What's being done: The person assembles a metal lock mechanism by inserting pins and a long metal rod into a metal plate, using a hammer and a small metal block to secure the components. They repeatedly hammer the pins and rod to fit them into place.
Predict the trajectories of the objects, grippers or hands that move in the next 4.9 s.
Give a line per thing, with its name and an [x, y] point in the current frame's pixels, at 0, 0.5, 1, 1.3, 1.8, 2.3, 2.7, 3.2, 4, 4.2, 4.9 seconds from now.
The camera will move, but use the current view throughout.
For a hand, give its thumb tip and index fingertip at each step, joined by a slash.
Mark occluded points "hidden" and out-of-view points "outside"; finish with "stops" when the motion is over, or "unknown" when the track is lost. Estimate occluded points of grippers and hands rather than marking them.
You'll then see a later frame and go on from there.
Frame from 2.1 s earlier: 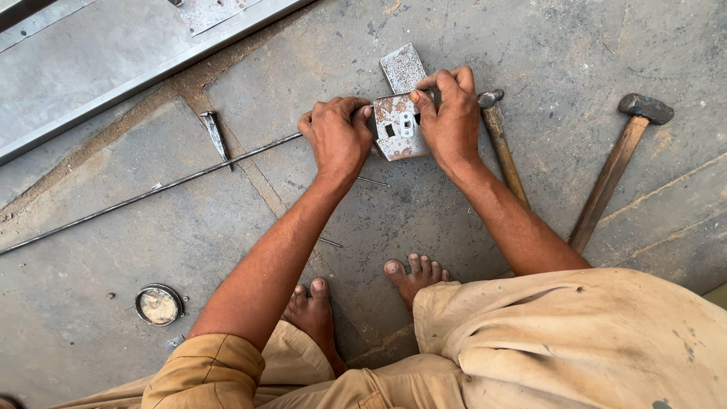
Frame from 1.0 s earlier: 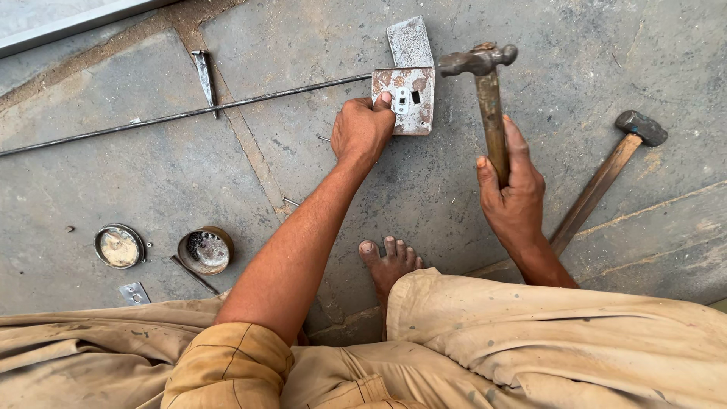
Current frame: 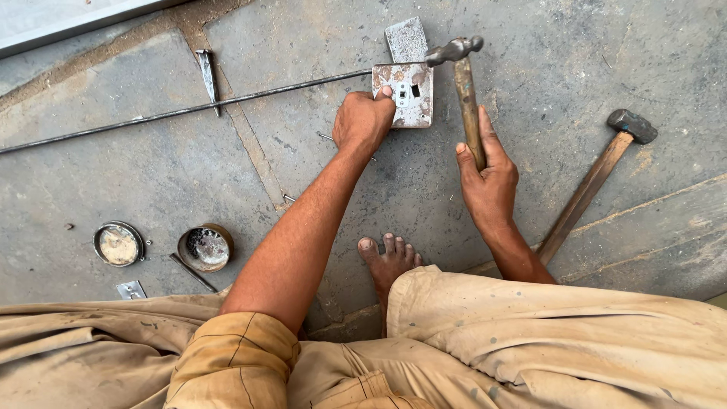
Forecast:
rusty metal lock plate: [404, 95] [403, 97] [402, 95] [415, 108] [417, 99] [416, 101] [422, 127] [419, 156] stops
ball-peen hammer: [467, 100] [498, 134] [525, 115] [519, 125] [490, 118] [455, 106] [494, 137] [444, 82] stops
long thin metal rod: [187, 110] [200, 127] [206, 123] [211, 111] [211, 111] [211, 111] [211, 111] [188, 114] [154, 44] [148, 59] [132, 81]
left hand: [389, 93]/[384, 112] [391, 105]/[386, 125] [395, 97]/[396, 115] [408, 107]/[409, 125] [409, 106]/[408, 122] [407, 102]/[405, 119] [415, 129]/[405, 148] [370, 79]/[369, 67] [329, 27]/[335, 20] [326, 48]/[331, 38] [320, 69]/[322, 60]
right hand: [457, 148]/[482, 111] [481, 176]/[500, 155] [508, 169]/[514, 159] [503, 179]/[511, 165] [482, 168]/[513, 128] [468, 150]/[491, 111] [489, 157]/[500, 137] [414, 110]/[413, 108] [389, 10]/[388, 6] [370, 24]/[370, 20] [359, 48]/[362, 41]

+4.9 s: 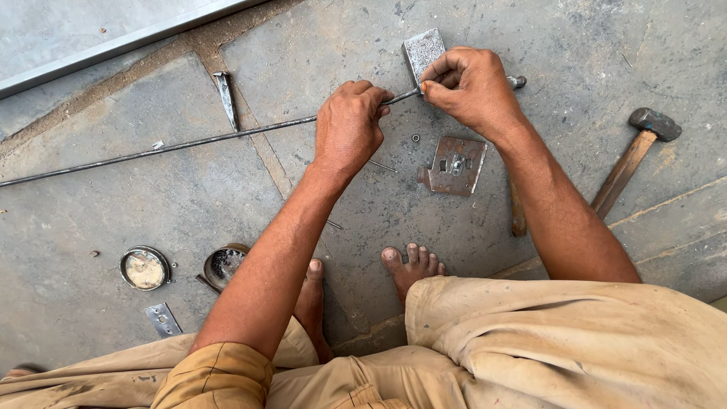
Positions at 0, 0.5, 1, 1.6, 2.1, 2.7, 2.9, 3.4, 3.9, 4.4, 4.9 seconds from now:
rusty metal lock plate: [454, 166] [454, 166] [454, 166] [452, 167] [471, 103] [432, 129] [437, 120] [409, 93] [406, 95] [407, 96] [411, 104]
long thin metal rod: [210, 140] [209, 140] [198, 121] [214, 122] [225, 129] [215, 101] [210, 96] [200, 88] [206, 82] [203, 82] [194, 132]
left hand: [385, 109]/[387, 100] [384, 108]/[387, 100] [376, 74]/[378, 72] [371, 77]/[372, 78] [386, 83]/[382, 82] [374, 61]/[372, 62] [373, 58]/[370, 57] [369, 54]/[366, 52] [368, 53]/[364, 51] [364, 48]/[358, 38] [413, 101]/[406, 114]
right hand: [426, 86]/[429, 79] [419, 102]/[419, 89] [411, 70]/[410, 62] [440, 189]/[465, 139] [496, 117]/[499, 94] [472, 150]/[458, 98] [452, 112]/[439, 111] [427, 66]/[416, 83] [419, 65]/[409, 83] [423, 67]/[410, 86] [437, 101]/[427, 117]

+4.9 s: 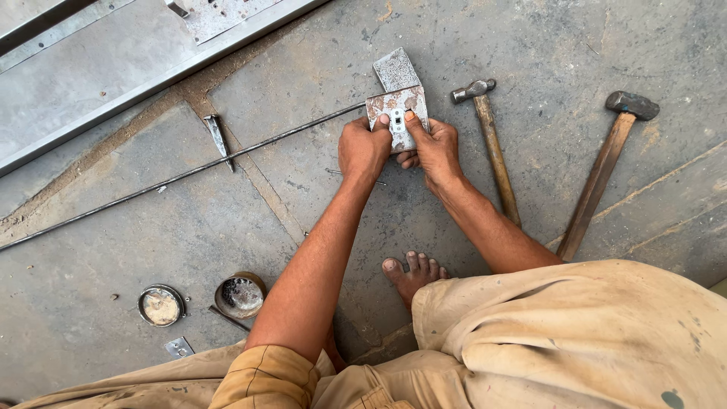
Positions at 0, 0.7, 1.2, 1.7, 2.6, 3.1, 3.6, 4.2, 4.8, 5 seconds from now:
rusty metal lock plate: [398, 117] [412, 136] [411, 133] [411, 121] [414, 119] [412, 120] [410, 120] [404, 114] [412, 115] [410, 117]
ball-peen hammer: [493, 145] [496, 136] [455, 132] [464, 130] [446, 121] [451, 131] [438, 129] [455, 110] [500, 126] [450, 126]
long thin metal rod: [187, 174] [214, 184] [214, 180] [184, 181] [177, 179] [175, 183] [174, 181] [168, 176] [177, 178] [178, 179]
left hand: [386, 118]/[383, 130] [397, 135]/[390, 147] [396, 135]/[392, 148] [394, 118]/[382, 130] [396, 115]/[389, 129] [398, 117]/[389, 132] [393, 114]/[385, 129] [387, 115]/[382, 128] [396, 113]/[387, 123] [396, 118]/[390, 134]
right hand: [408, 115]/[402, 130] [491, 185]/[510, 148] [465, 181]/[471, 142] [468, 181]/[479, 153] [473, 167]/[486, 121] [467, 176]/[478, 129] [451, 181]/[459, 135] [466, 170]/[487, 125] [485, 168]/[520, 129] [466, 180]/[478, 132]

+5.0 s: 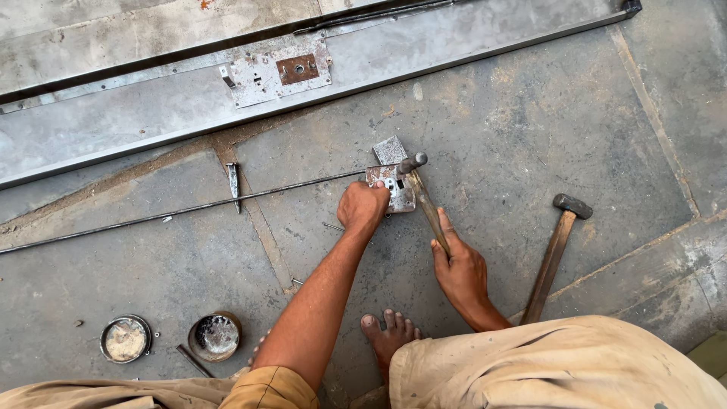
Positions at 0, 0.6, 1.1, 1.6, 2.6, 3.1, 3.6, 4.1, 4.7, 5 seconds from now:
rusty metal lock plate: [392, 189] [392, 187] [393, 184] [394, 185] [391, 186] [392, 188] [392, 190] [395, 203] [625, 263] [676, 277]
ball-peen hammer: [424, 201] [457, 192] [508, 209] [475, 215] [422, 193] [431, 196] [441, 198] [458, 241] [524, 285] [524, 285]
long thin metal rod: [187, 210] [187, 209] [191, 206] [187, 210] [187, 209] [187, 210] [186, 216] [181, 233] [391, 293] [461, 273]
left hand: [381, 188]/[374, 201] [379, 186]/[372, 195] [380, 183]/[374, 193] [381, 184]/[375, 194] [380, 185]/[373, 196] [380, 187]/[372, 197] [380, 190]/[371, 199] [384, 199]/[377, 204] [536, 301]/[515, 266] [421, 271]/[407, 241]
right hand: [433, 243]/[444, 206] [446, 232]/[474, 206] [460, 230]/[498, 208] [449, 233]/[478, 210] [432, 235]/[444, 199] [436, 239]/[448, 205] [442, 245]/[462, 217] [459, 285]/[474, 258] [669, 273]/[634, 242] [719, 278]/[661, 245]

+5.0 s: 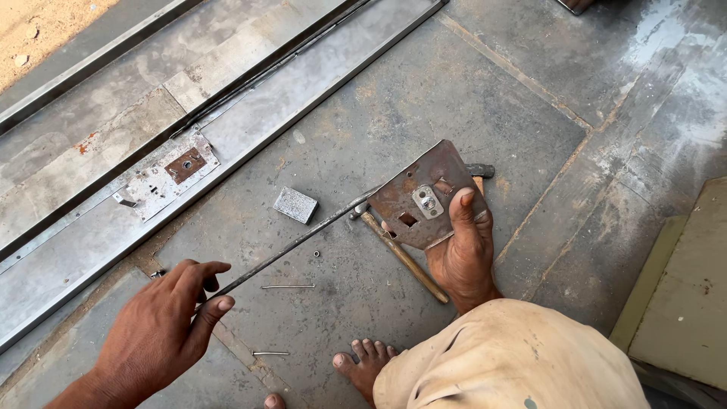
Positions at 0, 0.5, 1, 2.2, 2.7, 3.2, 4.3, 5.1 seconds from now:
rusty metal lock plate: [424, 198] [458, 192] [447, 205] hidden hidden [318, 183] [358, 224] [382, 178]
long thin metal rod: [239, 281] [284, 265] [225, 258] outside [74, 317] [187, 210] [160, 253] [216, 238]
left hand: [234, 293]/[227, 270] [251, 299]/[234, 304] [191, 283]/[168, 296] [127, 240]/[125, 246] [117, 318]/[110, 334] [138, 250]/[163, 262] [105, 272]/[104, 300] [131, 295]/[113, 313]
right hand: [446, 183]/[406, 176] [485, 172]/[446, 175] [448, 188]/[437, 183] unknown

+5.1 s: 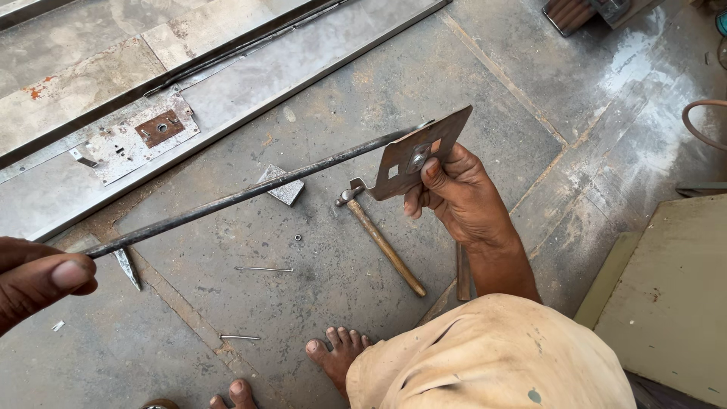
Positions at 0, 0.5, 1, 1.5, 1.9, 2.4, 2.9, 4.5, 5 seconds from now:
rusty metal lock plate: [418, 155] [316, 215] [255, 193] [287, 193] [289, 190] [294, 189] [294, 188] [287, 189] [287, 189]
ball-peen hammer: [382, 243] [382, 243] [382, 243] [382, 243] [372, 203] [334, 174] [300, 164] [365, 166] [365, 166]
long thin metal rod: [222, 203] [166, 281] [130, 296] [126, 305] [132, 312] [141, 315] stops
small metal block: [282, 185] [282, 185] [271, 163] [264, 156] stops
left hand: [106, 263]/[78, 282] [137, 294]/[130, 314] [96, 261]/[94, 287] [126, 238]/[129, 251] [138, 245]/[139, 255] [143, 252]/[141, 257] [135, 251]/[135, 256] [100, 190]/[98, 195] unknown
right hand: [430, 165]/[423, 160] [311, 218]/[312, 221] [274, 170]/[242, 128] [288, 161]/[282, 128] [346, 201]/[356, 192] [313, 180]/[313, 150] [275, 174]/[257, 139] [337, 161]/[357, 137] [337, 147]/[357, 120]

